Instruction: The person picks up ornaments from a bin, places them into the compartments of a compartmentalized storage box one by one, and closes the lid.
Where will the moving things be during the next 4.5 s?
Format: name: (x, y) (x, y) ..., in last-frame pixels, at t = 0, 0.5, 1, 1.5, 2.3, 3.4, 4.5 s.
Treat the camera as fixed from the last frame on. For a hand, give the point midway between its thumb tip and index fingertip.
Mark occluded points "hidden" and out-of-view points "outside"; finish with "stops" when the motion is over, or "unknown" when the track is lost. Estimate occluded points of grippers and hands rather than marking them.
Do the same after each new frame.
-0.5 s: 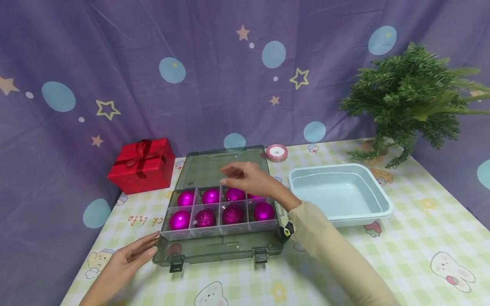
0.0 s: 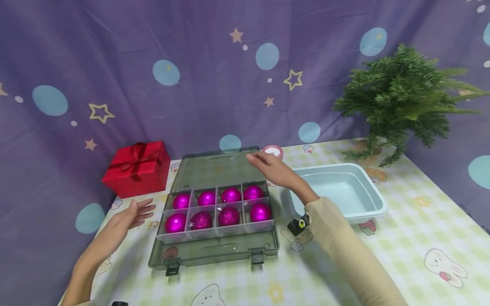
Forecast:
translucent gray storage box lid: (218, 169) (218, 169) (218, 169) (219, 168) (218, 165) (211, 153) (207, 192)
left hand: (141, 202) (144, 168) (148, 163) (157, 162) (154, 160) (133, 159) (131, 203)
right hand: (242, 158) (258, 149) (259, 146) (251, 150) (253, 142) (255, 149) (269, 180)

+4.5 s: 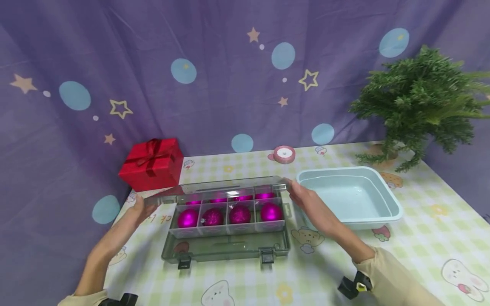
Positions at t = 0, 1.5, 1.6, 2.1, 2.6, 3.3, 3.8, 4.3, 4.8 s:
translucent gray storage box lid: (220, 189) (227, 219) stops
left hand: (147, 196) (164, 235) (164, 235) (165, 236) (165, 237) (169, 246) (169, 247) (170, 245) (169, 240)
right hand: (283, 180) (273, 224) (273, 224) (273, 226) (273, 227) (271, 237) (271, 238) (270, 233) (270, 231)

